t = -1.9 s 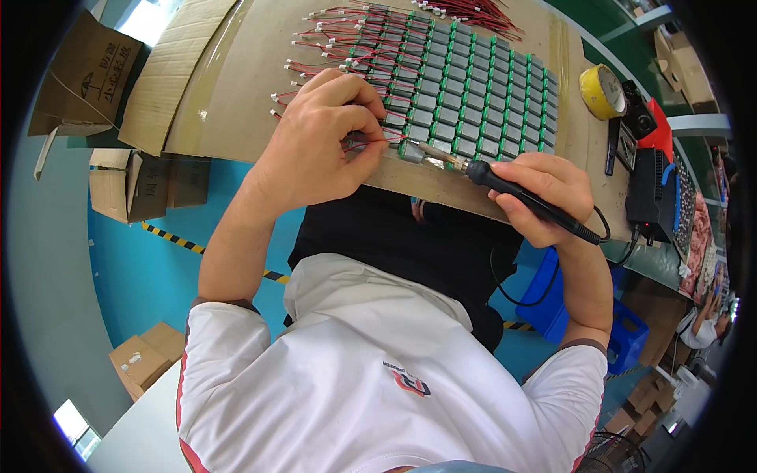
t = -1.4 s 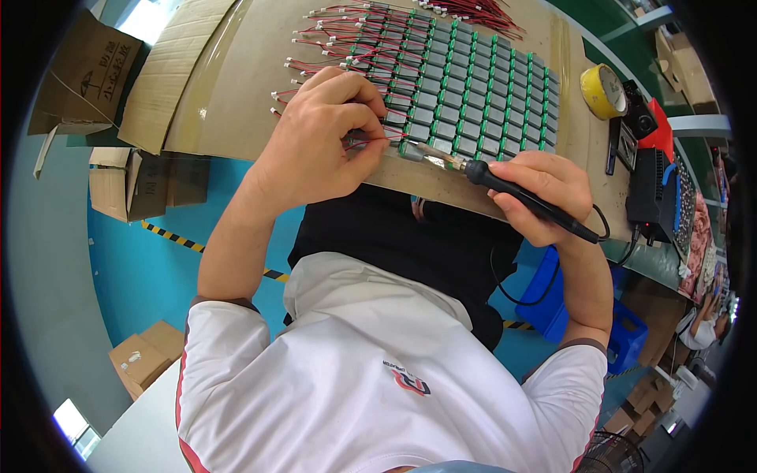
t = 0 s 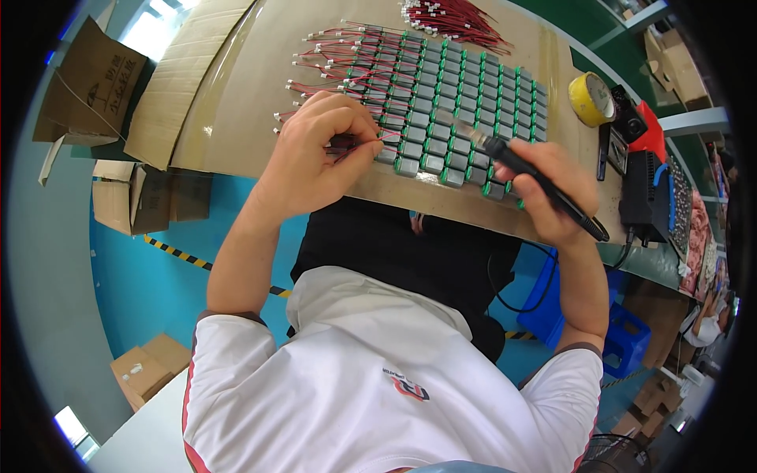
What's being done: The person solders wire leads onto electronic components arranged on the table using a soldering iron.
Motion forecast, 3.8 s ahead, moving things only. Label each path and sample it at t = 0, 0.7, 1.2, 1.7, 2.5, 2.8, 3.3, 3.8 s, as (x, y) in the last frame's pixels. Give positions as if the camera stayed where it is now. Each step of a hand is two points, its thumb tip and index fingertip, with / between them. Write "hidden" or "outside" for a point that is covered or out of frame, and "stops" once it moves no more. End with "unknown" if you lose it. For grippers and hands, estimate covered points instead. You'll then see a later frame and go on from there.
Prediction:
black soldering iron: (526, 173) (598, 147) (503, 185) (522, 168) (535, 121) (525, 110) (396, 194) (573, 204)
red and black wire lead with white connector: (355, 143) (396, 153) (446, 217) (440, 198) (461, 116) (447, 102) (450, 114) (450, 114)
thin silver solder wire: hidden hidden hidden hidden hidden (201, 184) (203, 210) (309, 188)
left hand: (370, 146)/(363, 143) (408, 151)/(401, 148) (446, 221)/(440, 217) (371, 234)/(362, 222) (274, 234)/(269, 224) (315, 234)/(312, 228) (305, 244)/(312, 239) (132, 196)/(139, 184)
right hand: (514, 175)/(515, 141) (570, 152)/(569, 136) (459, 223)/(480, 196) (480, 205)/(502, 181) (483, 131)/(502, 110) (481, 122)/(498, 98) (345, 276)/(365, 204) (536, 224)/(551, 215)

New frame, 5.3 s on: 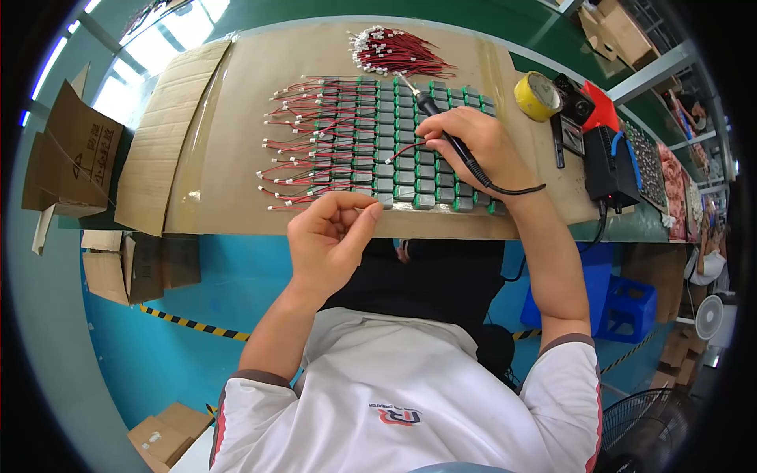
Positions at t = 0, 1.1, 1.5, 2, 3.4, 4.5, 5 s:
black soldering iron: (447, 134) (434, 145) (436, 148) (427, 154) (472, 180) stops
red and black wire lead with white connector: (409, 147) (355, 132) (358, 138) (350, 153) stops
thin silver solder wire: (352, 209) (365, 161) (374, 167) (376, 179) (347, 207) stops
left hand: (375, 208)/(373, 205) (346, 167)/(364, 168) (355, 174)/(371, 171) (360, 186)/(369, 185) (365, 193)/(358, 198) (366, 195)/(362, 196) (364, 197)/(358, 201)
right hand: (432, 141)/(425, 128) (393, 180)/(403, 136) (397, 178)/(408, 141) (396, 178)/(401, 144) (498, 160)/(466, 162) stops

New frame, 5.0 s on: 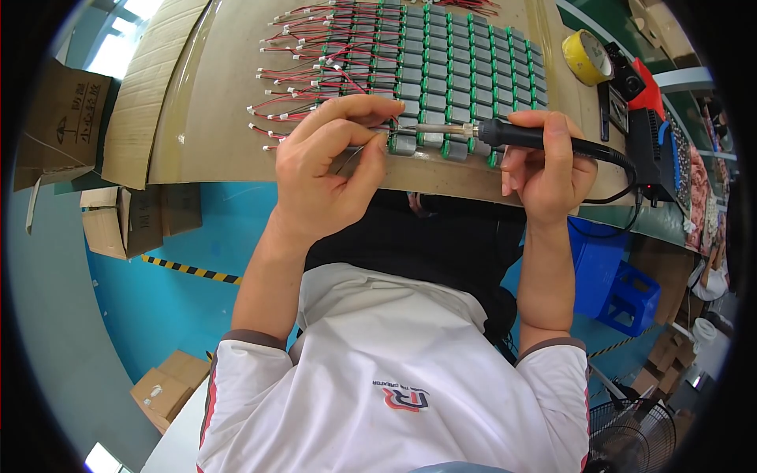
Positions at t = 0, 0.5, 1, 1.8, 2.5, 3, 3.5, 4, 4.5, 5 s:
black soldering iron: (518, 136) (517, 135) (552, 124) (597, 111) (570, 113) (516, 177) (502, 178) (515, 164) (531, 147) (480, 131)
red and black wire lead with white connector: (360, 86) (360, 88) (359, 87) (352, 91) hidden hidden hidden hidden hidden (412, 147)
thin silver solder wire: (357, 151) (358, 152) (357, 153) (346, 165) (339, 167) (340, 168) (341, 169) (340, 170) (327, 163) (385, 173)
left hand: (379, 138)/(372, 143) (381, 137)/(380, 137) (377, 136)/(380, 135) (376, 144)/(370, 148) (378, 135)/(381, 121) (380, 142)/(378, 130) (376, 142)/(376, 129) (381, 143)/(379, 130) (362, 145)/(358, 140) (367, 176)/(378, 175)

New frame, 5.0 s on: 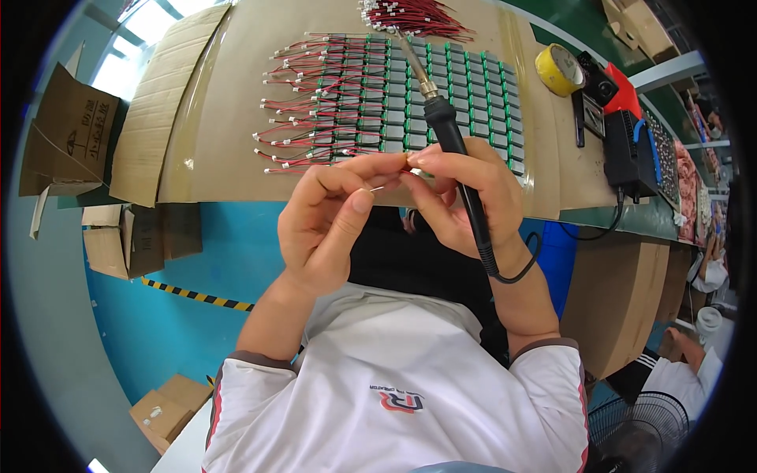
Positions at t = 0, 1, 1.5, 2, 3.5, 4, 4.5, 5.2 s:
black soldering iron: (454, 148) (463, 154) (452, 155) (497, 176) (477, 188) stops
red and black wire lead with white connector: (396, 166) (383, 186) (366, 183) (342, 165) hidden (354, 167) (349, 167) (342, 168)
thin silver solder wire: (374, 189) (367, 184) (356, 178) (333, 176) hidden hidden hidden hidden
left hand: (359, 192)/(368, 191) (392, 191)/(394, 183) (381, 185)/(382, 172) (354, 158)/(355, 151) unknown
right hand: (405, 178)/(424, 156) (412, 194)/(443, 145) (414, 185)/(429, 148) (491, 179)/(493, 146) (474, 198)/(469, 168) (470, 197)/(467, 168) (472, 198)/(469, 168) (460, 197)/(462, 170)

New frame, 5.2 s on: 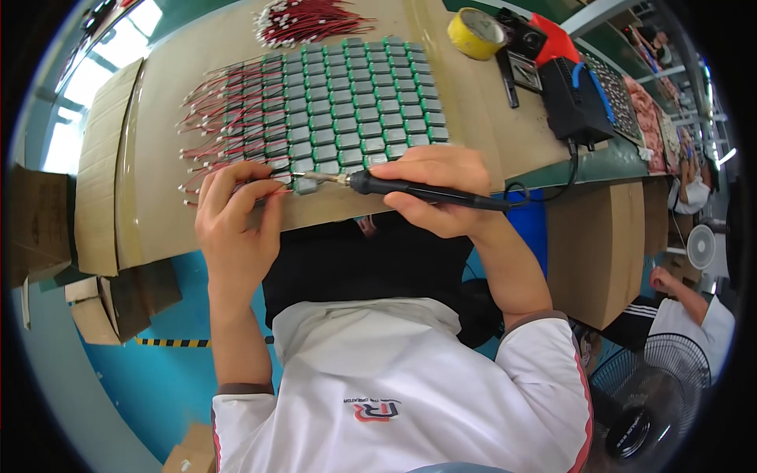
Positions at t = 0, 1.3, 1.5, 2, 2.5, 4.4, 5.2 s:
black soldering iron: (402, 188) (404, 183) (404, 183) (409, 181) (416, 196) (408, 210) (405, 212)
right hand: (386, 197)/(378, 170) (400, 193)/(390, 164) (400, 193)/(390, 164) (403, 192)/(395, 161) (407, 206)/(400, 176) (402, 222)/(392, 191) (399, 223)/(387, 191)

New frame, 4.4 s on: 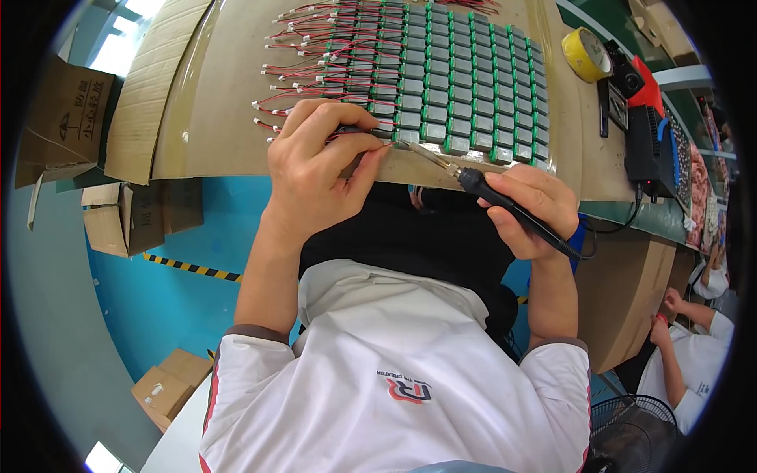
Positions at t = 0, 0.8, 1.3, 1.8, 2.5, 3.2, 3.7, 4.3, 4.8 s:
black soldering iron: (497, 199) (494, 199) (496, 198) (496, 197) (496, 197) (593, 89) (554, 82) (547, 78) (551, 53)
thin silver solder wire: (388, 145) (388, 145) (388, 145) (388, 144) (387, 145) (320, 206) hidden hidden hidden
array of grey and green battery cells: (435, 76) (435, 76) (435, 76) (435, 76) (435, 76) (435, 76) (433, 77) (431, 73) (491, 82)
right hand: (485, 208)/(489, 174) (482, 208)/(485, 173) (486, 208)/(489, 173) (486, 206)/(491, 173) (485, 206)/(490, 173) (575, 82)/(571, 61) (540, 80)/(537, 58) (535, 79)/(531, 60) (538, 52)/(539, 37)

